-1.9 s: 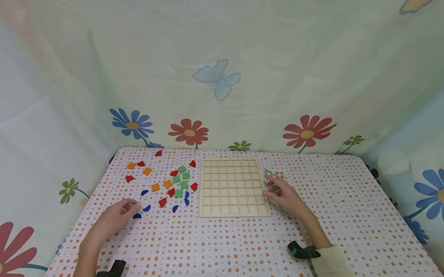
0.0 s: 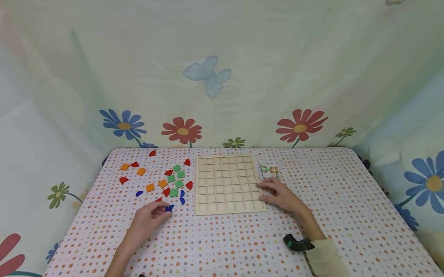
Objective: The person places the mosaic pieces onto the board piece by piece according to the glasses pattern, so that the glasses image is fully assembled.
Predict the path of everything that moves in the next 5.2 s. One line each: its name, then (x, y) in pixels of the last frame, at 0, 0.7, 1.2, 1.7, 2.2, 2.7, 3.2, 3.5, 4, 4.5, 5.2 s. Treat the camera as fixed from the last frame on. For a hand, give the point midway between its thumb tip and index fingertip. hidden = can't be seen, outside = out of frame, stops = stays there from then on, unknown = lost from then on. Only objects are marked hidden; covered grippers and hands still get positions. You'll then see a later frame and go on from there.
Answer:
blue semicircle piece: (167, 209) (210, 203) (211, 206) stops
left hand: (181, 210) (223, 204) (222, 207) (224, 208) (222, 209) (222, 209) (222, 209) (222, 209) (222, 210) (203, 200) (189, 200)

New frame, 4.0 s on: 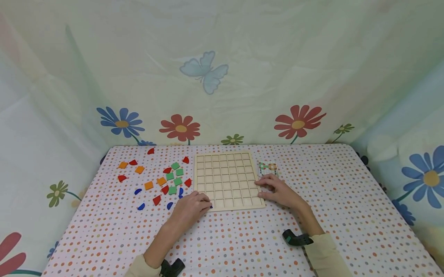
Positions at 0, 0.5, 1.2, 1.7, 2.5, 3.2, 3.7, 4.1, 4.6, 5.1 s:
blue semicircle piece: (180, 197) (180, 197) (180, 197) (180, 197) (181, 203) (187, 197) (191, 199) (192, 200) (195, 199) (202, 195)
left hand: (221, 208) (202, 197) (188, 197) (193, 201) (192, 204) (201, 199) (204, 201) (204, 202) (207, 201) (215, 196)

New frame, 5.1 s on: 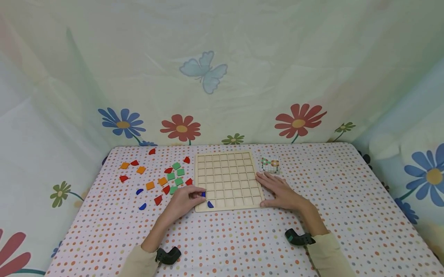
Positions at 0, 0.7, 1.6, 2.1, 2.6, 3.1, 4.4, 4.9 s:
blue semicircle piece: hidden hidden hidden (171, 205) (170, 206) (170, 205) (192, 192) (202, 185)
left hand: (216, 196) (215, 194) (206, 192) (167, 193) (182, 209) (183, 209) (205, 195) (214, 187)

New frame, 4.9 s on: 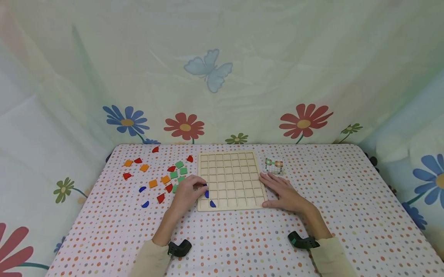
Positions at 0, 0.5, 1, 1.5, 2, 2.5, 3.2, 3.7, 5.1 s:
left hand: (217, 186) (219, 187) (219, 188) (217, 189) (218, 190) (218, 190) (219, 190) (218, 188) (176, 195)

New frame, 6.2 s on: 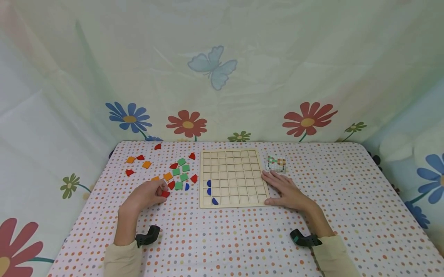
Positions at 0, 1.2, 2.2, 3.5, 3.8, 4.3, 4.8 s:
red quarter-circle piece: (165, 194) (175, 183) (207, 172) stops
left hand: (176, 197) (189, 184) (218, 170) (219, 174) (219, 175) (216, 173) (186, 177)

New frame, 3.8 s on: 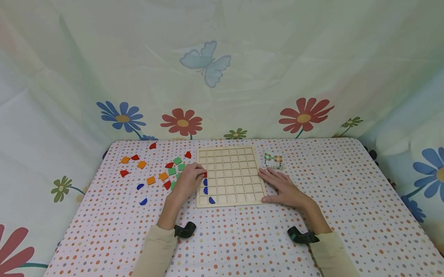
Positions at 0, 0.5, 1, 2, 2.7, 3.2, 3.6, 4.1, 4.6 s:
green square piece: (173, 185) (173, 185) (173, 185) (175, 182) (205, 167) stops
left hand: (216, 174) (213, 172) (182, 177) (191, 184) (214, 169) (213, 169) (214, 169) (214, 169) (190, 162)

